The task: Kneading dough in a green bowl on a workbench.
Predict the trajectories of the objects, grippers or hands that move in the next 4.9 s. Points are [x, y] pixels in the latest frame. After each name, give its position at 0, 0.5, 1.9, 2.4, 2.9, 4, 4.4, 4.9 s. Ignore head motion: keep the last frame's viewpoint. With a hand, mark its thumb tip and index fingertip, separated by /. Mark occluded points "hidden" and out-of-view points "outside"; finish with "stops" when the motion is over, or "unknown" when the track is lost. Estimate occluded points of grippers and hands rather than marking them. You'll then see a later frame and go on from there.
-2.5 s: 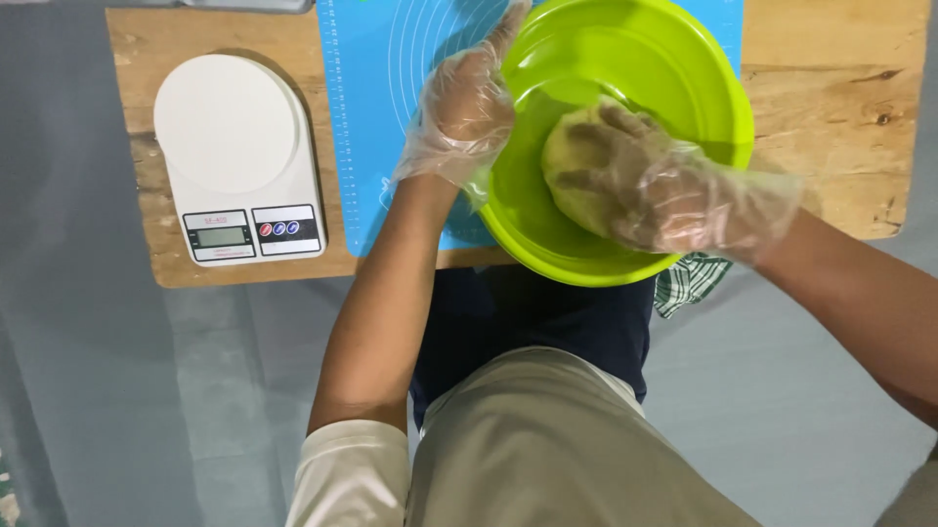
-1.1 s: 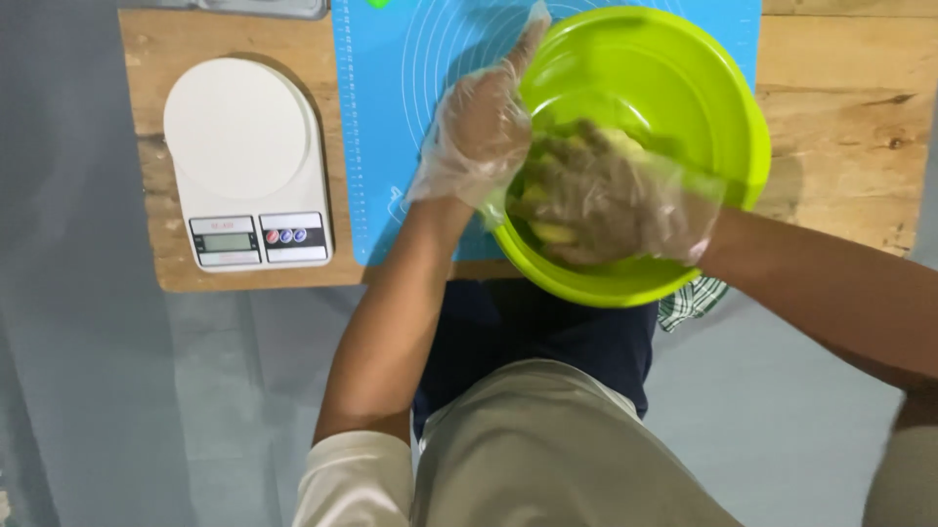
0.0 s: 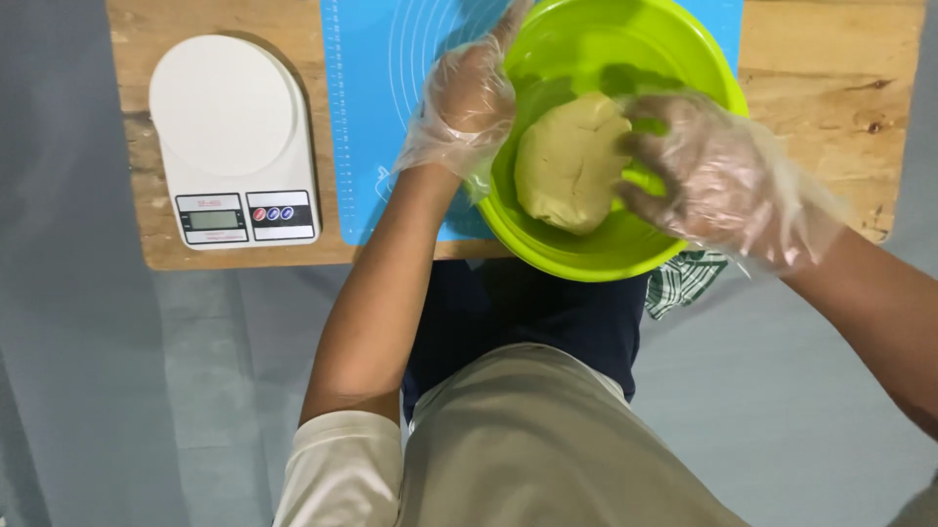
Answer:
pale yellow dough ball: [573, 162] [579, 152] [580, 152] [615, 112] [591, 135] [580, 180] [573, 163] [579, 143]
lime green plastic bowl: [605, 135] [616, 126] [627, 145] [612, 149] [626, 140] [617, 147] [619, 129] [621, 131]
left hand: [485, 94]/outside [493, 100]/[525, 3] [499, 110]/[533, 17] [499, 113]/[522, 19] [506, 93]/[530, 14] [510, 107]/[532, 19] [504, 98]/[526, 17] [517, 93]/[526, 1]
right hand: [615, 179]/[612, 138] [513, 166]/[516, 146] [520, 153]/[558, 167] [605, 195]/[598, 128] [530, 206]/[508, 167] [623, 196]/[620, 153] [521, 153]/[547, 140] [611, 96]/[598, 82]

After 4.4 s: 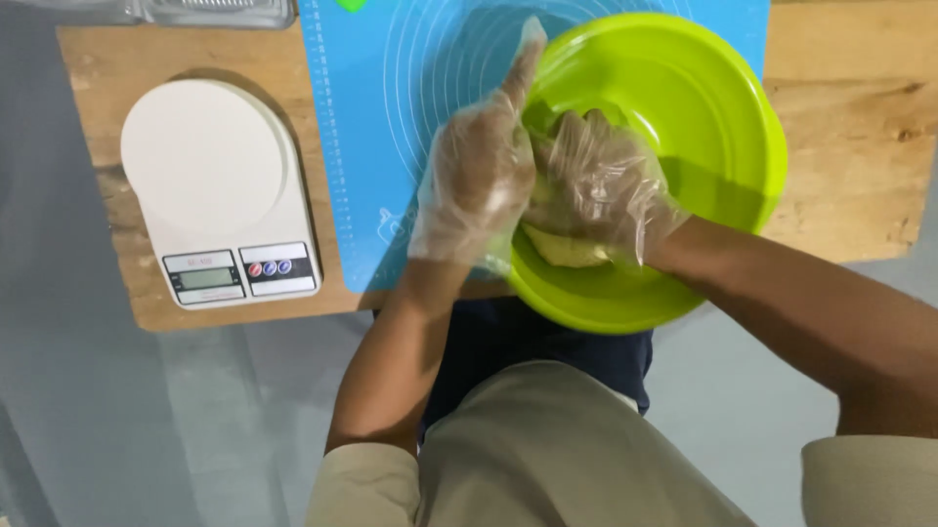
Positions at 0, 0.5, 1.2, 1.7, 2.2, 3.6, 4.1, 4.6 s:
pale yellow dough ball: [579, 198] [588, 193] [608, 173] [582, 168] [608, 189] [627, 210] [593, 198] [706, 106]
left hand: [499, 127]/[526, 34] [515, 121]/[527, 18] [493, 136]/[519, 21] [496, 118]/[516, 37] [485, 134]/[528, 31] [496, 132]/[522, 58] [507, 158]/[529, 51] [501, 131]/[514, 14]
right hand: [519, 185]/[549, 168] [629, 146]/[613, 119] [631, 198]/[559, 161] [552, 133]/[559, 140] [652, 241]/[651, 206] [596, 240]/[587, 142] [586, 83]/[569, 102] [906, 155]/[923, 188]

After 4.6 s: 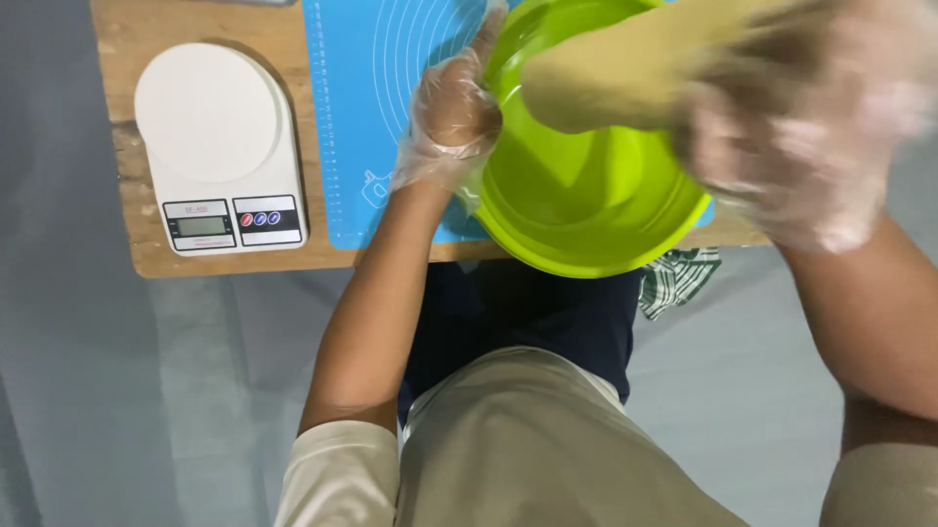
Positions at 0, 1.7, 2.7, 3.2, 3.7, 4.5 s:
pale yellow dough ball: [652, 66] [568, 144] [551, 145] [588, 169] [577, 184] [583, 183]
lime green plastic bowl: [595, 132] [600, 147] [602, 139] [607, 143] [617, 157] [595, 139]
left hand: [485, 109]/[491, 6] [478, 113]/[500, 19] [483, 103]/[500, 20] [499, 123]/[509, 24] [487, 128]/[503, 41] [475, 112]/[503, 16]
right hand: [808, 72]/[827, 98] [671, 228]/[688, 230] [521, 122]/[548, 125] [633, 201]/[651, 199] [606, 134]/[568, 117] [668, 178]/[631, 153]

